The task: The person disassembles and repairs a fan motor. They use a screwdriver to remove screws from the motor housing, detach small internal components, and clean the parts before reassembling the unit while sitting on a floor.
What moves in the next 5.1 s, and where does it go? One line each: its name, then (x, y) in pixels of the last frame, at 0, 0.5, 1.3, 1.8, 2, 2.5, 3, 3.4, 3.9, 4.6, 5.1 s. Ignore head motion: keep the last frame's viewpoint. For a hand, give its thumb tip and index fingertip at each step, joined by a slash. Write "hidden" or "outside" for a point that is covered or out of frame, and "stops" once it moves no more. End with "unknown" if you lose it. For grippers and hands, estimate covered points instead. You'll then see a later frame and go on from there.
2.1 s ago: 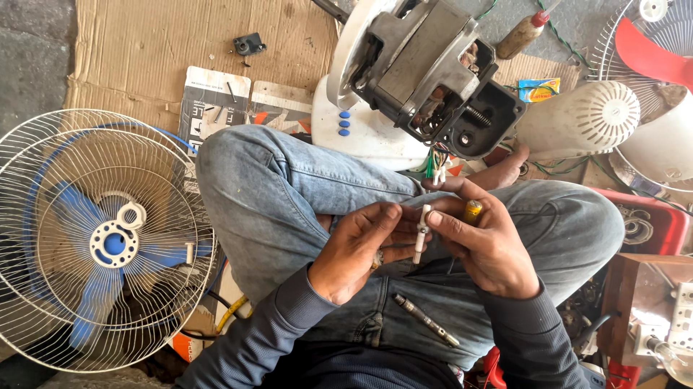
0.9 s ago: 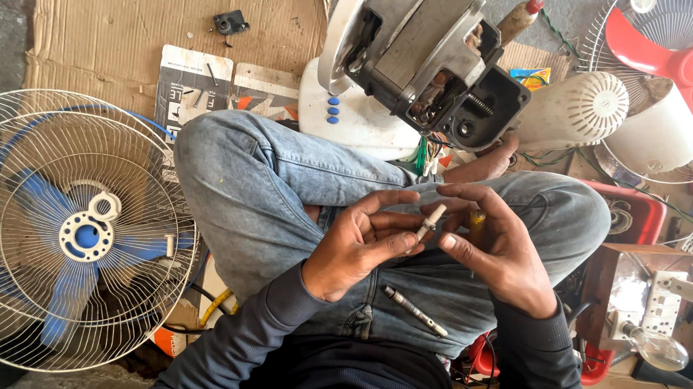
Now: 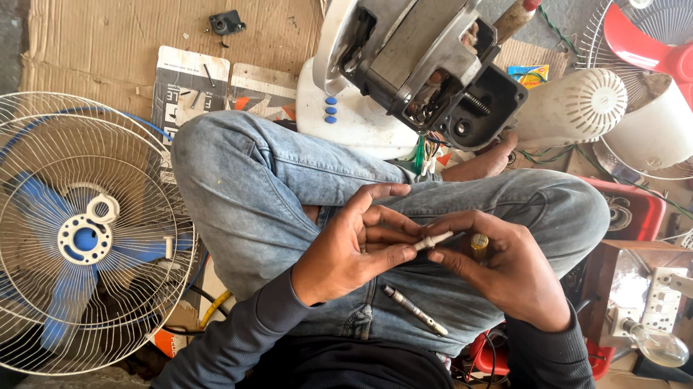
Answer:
white plastic shaft: (431, 242) (419, 247) (468, 228) (473, 224) (474, 225) (460, 226) (445, 230) (436, 230) (417, 242) (408, 250) (416, 242)
small greasy plastic gear: hidden (366, 250) (379, 207) (380, 192) (385, 195) (397, 202) (411, 221) (418, 228) (415, 242) (412, 251) (422, 244)
yellow-handled screwdriver: (479, 246) (474, 255) (522, 254) (528, 256) (531, 257) (513, 258) (496, 258) (491, 255) (480, 265) (465, 270) (479, 258)
left hand: (410, 256)/(407, 190) (388, 210)/(398, 200) (375, 209)/(399, 190) (372, 194)/(389, 179) (374, 197)/(392, 180) (389, 210)/(392, 184) (405, 236)/(399, 194) (409, 247)/(406, 206) (405, 257)/(410, 216) (404, 267)/(421, 209) (416, 262)/(412, 173)
right hand: (433, 258)/(433, 232) (427, 261)/(432, 237) (472, 242)/(485, 219) (477, 239)/(494, 217) (477, 239)/(494, 219) (462, 241)/(478, 222) (446, 244)/(459, 224) (439, 246)/(453, 223) (427, 255)/(437, 236) (421, 262)/(426, 252) (432, 253)/(437, 246)

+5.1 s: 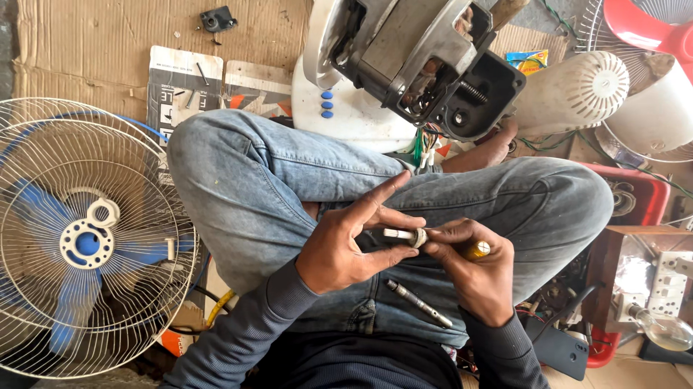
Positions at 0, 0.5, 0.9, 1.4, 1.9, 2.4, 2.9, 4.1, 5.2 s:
white plastic shaft: (412, 237) (405, 202) (398, 160) (391, 148) (400, 156) (398, 159) (405, 166) (405, 163) (391, 157)
small greasy plastic gear: (418, 238) (403, 207) (394, 165) (385, 151) (395, 155) (395, 159) (400, 165) (400, 163) (388, 157)
yellow-handled screwdriver: (476, 250) (421, 239) (538, 156) outside outside hidden hidden (487, 164) (519, 13)
oil bottle with red cap: (508, 11) (508, 11) (508, 11) (508, 11) outside (530, 111) (484, 121) (486, 122) (502, 17)
left hand: (411, 257)/(404, 167) (406, 229)/(410, 193) (392, 185)/(390, 166) (381, 165)/(376, 146) (379, 165)/(385, 146) (383, 167)/(386, 149) (386, 172)/(391, 156) (389, 174)/(390, 154) (375, 169)/(375, 151)
right hand: (430, 246)/(434, 240) (412, 223)/(409, 223) (531, 130)/(542, 110) (507, 14)/outside outside (508, 124)/(522, 101) (471, 150)/(455, 131) (466, 148)/(451, 137) (489, 28)/(517, 7)

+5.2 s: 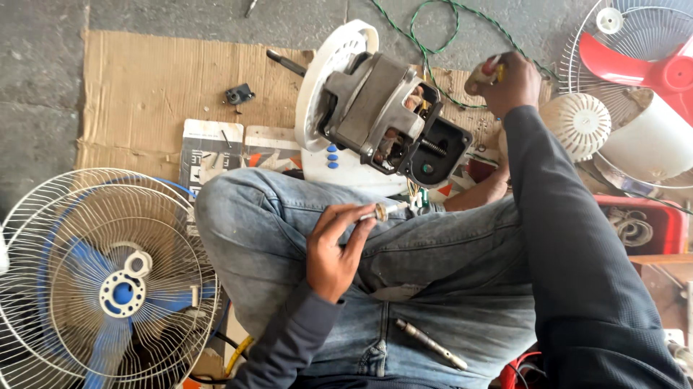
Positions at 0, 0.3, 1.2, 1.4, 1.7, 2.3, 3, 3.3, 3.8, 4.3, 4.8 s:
white plastic shaft: (383, 212) (346, 222) (446, 155) (450, 160) (455, 161) (452, 159) (422, 146) (420, 149) (417, 156) stops
small greasy plastic gear: (380, 212) (346, 222) (451, 157) (455, 162) (459, 163) (453, 159) (417, 142) (414, 144) (409, 149) stops
yellow-handled screwdriver: (498, 73) (494, 78) (501, 91) (502, 91) (502, 92) (504, 90) (667, 80) (638, 148) (618, 169) (614, 175) (610, 175)
oil bottle with red cap: (483, 78) (480, 85) (475, 91) (475, 91) (475, 91) (476, 90) outside (663, 25) (635, 55) (631, 57) (629, 58)
left hand: (370, 223)/(368, 207) (331, 235)/(306, 223) (436, 163)/(436, 157) (440, 170)/(445, 166) (447, 171)/(450, 164) (439, 159)/(426, 147) (374, 135)/(360, 122) (373, 130)/(358, 128) (375, 132)/(355, 127) (377, 135)/(357, 127) (372, 137)/(354, 126)
right hand: (473, 88)/(495, 69) (475, 91)/(494, 79) (459, 103)/(499, 70) (459, 103)/(501, 70) (459, 104)/(500, 69) (466, 97)/(491, 78) (602, 30)/outside (599, 61)/(650, 42) (569, 92)/(612, 81) (584, 82)/(596, 89) (575, 86)/(580, 101)

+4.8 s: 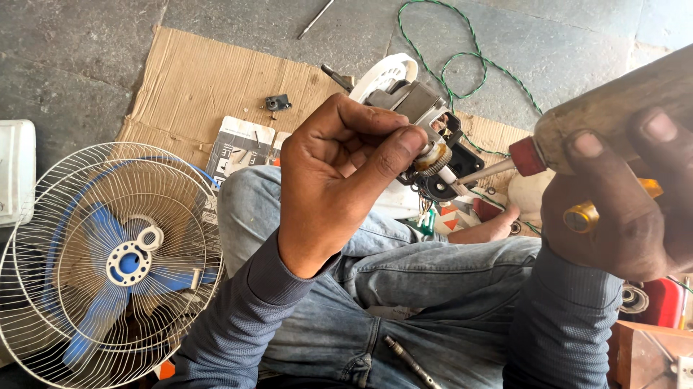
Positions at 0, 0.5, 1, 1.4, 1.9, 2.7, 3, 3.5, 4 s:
white plastic shaft: (437, 163) (437, 165) (437, 170) (435, 172) (433, 177) (427, 161) (438, 172) hidden hidden
small greasy plastic gear: (432, 157) (432, 159) (433, 164) (431, 166) (428, 171) (426, 159) (441, 174) (450, 181) hidden
yellow-handled screwdriver: (599, 211) (601, 209) (604, 212) (605, 216) (600, 216) (667, 126) (667, 104) (656, 104) (661, 102)
oil bottle with red cap: (619, 117) (621, 114) (621, 116) (621, 121) (616, 118) (614, 71) (619, 68) (614, 73) (623, 71)
left hand: (408, 142)/(395, 131) (404, 146)/(393, 138) (400, 147)/(393, 143) (396, 149)/(395, 141) (392, 150)/(394, 142) (403, 157)/(396, 152) (426, 176)/(427, 166) (439, 189)/(448, 168) (461, 195)/(465, 173)
right hand: (577, 135)/(579, 145) (588, 136)/(589, 141) (582, 141)/(590, 147) (573, 148)/(588, 151) (562, 148)/(580, 153) (575, 104)/(646, 57) (601, 88)/(645, 52) (593, 81)/(637, 53) (598, 87)/(637, 66)

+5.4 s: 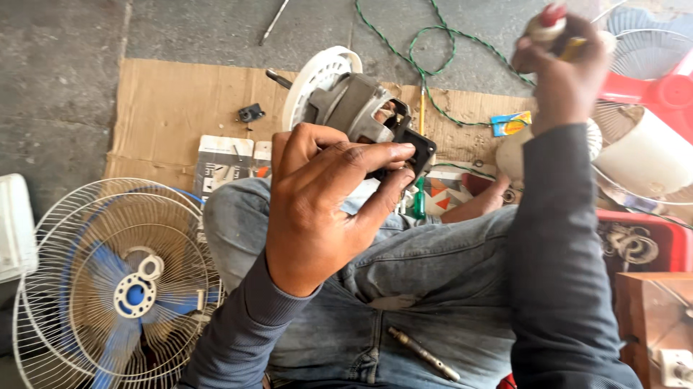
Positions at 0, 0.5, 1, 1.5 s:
yellow-handled screwdriver: (572, 49) (490, 78) (514, 76) (468, 108)
oil bottle with red cap: (540, 38) (474, 78) stops
left hand: (408, 178)/(404, 145) (362, 205)/(342, 165) (197, 222)/(222, 202) (243, 214)/(268, 186)
right hand: (521, 45)/(543, 17) (471, 84)/(490, 68) (491, 74)/(520, 59) (465, 123)/(471, 87)

